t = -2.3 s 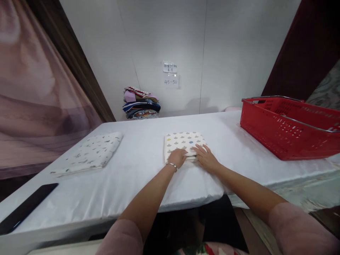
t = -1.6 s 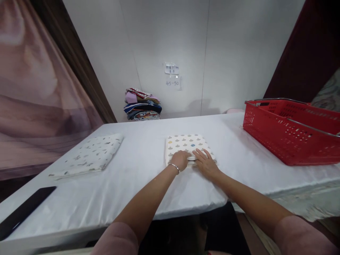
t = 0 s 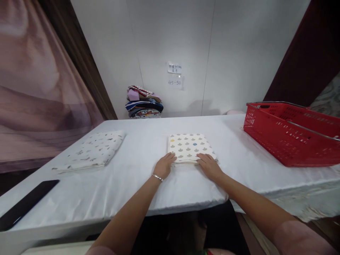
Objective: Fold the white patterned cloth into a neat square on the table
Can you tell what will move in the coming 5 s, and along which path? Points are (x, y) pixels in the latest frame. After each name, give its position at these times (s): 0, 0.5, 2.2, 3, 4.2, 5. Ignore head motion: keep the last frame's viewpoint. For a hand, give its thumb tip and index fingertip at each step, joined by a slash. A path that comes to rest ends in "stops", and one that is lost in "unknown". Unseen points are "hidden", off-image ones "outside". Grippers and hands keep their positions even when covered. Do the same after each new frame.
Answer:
left hand: (167, 164)/(177, 158) (184, 161)/(188, 156) (171, 141)/(169, 144) (170, 141)/(168, 144) (170, 147)/(164, 143) (170, 145)/(174, 140)
right hand: (201, 163)/(197, 163) (201, 167)/(196, 164) (197, 151)/(198, 145) (193, 142)/(194, 138) (184, 167)/(182, 158) (186, 169)/(181, 159)

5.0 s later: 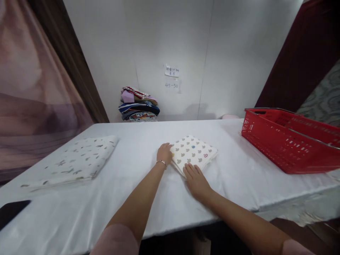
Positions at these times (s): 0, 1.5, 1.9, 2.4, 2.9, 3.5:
left hand: (170, 152)/(173, 146) (195, 171)/(196, 165) stops
right hand: (187, 180)/(182, 169) (218, 153)/(213, 150) (218, 152)/(214, 150) (217, 153)/(215, 153) (216, 153)/(214, 152) (219, 155)/(216, 156)

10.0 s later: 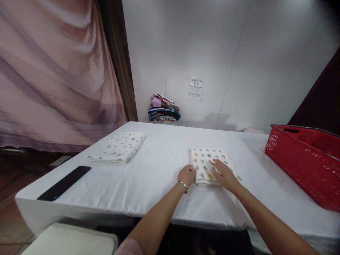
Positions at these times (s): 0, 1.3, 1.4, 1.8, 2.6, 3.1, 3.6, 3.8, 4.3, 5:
left hand: (195, 171)/(193, 168) (190, 149)/(190, 149) (190, 149)/(191, 149) (188, 148)/(190, 147) (206, 161)/(204, 156) (198, 160)/(192, 153) (192, 166)/(186, 158) (193, 166)/(187, 158) (197, 177)/(197, 170) (203, 179)/(203, 175)
right hand: (213, 172)/(211, 164) (203, 173)/(202, 164) (203, 173)/(202, 164) unknown

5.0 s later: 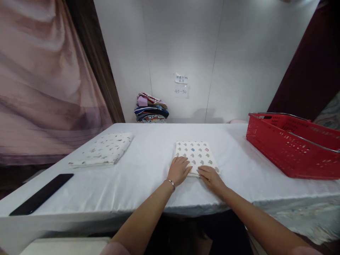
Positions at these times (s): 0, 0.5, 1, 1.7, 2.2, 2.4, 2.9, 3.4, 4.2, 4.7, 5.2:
folded white cloth with bear pattern: (194, 156) (193, 156) (193, 157) (193, 157) (180, 154) stops
left hand: (190, 168)/(191, 165) (190, 166)/(190, 165) (185, 159)/(184, 153) (179, 156)/(174, 152) (177, 162)/(176, 156) (185, 178)/(184, 163) (170, 174)/(175, 164) (171, 171)/(173, 166) (172, 172)/(175, 167) (169, 169)/(174, 167) (178, 165)/(178, 161)
right hand: (201, 175)/(196, 172) (194, 157)/(194, 151) (196, 153)/(197, 149) (206, 162)/(210, 154) (211, 160)/(208, 157) (210, 156)/(208, 148) (208, 164)/(204, 159) (197, 167)/(193, 164) (196, 171)/(191, 166) (203, 171)/(195, 166) (202, 172)/(194, 167)

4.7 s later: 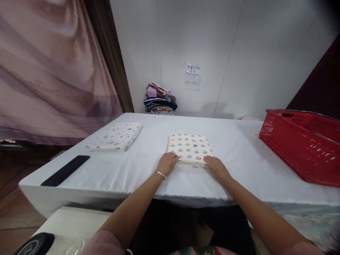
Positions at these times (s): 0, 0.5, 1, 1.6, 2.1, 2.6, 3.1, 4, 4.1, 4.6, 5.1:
folded white cloth with bear pattern: (190, 148) (190, 148) (188, 149) (189, 148) (189, 148) (188, 148) (188, 148) (191, 149) (191, 150) (197, 147) (198, 146)
left hand: (177, 160)/(181, 159) (186, 157)/(186, 153) (187, 160)/(185, 153) (174, 147)/(173, 146) (172, 144)/(170, 147) (175, 138)/(171, 143) (172, 139)/(169, 142) (171, 139)/(170, 141) (172, 138)/(171, 141) (181, 140)/(179, 139) (187, 156)/(188, 154)
right hand: (210, 165)/(202, 160) (209, 166)/(202, 161) (196, 149)/(194, 144) (196, 151)/(197, 145) (196, 151)/(197, 145) (196, 151)/(197, 145) (196, 151)/(197, 145) (202, 144)/(205, 139) (203, 145)/(206, 139) (213, 146)/(215, 142) (212, 159)/(208, 158)

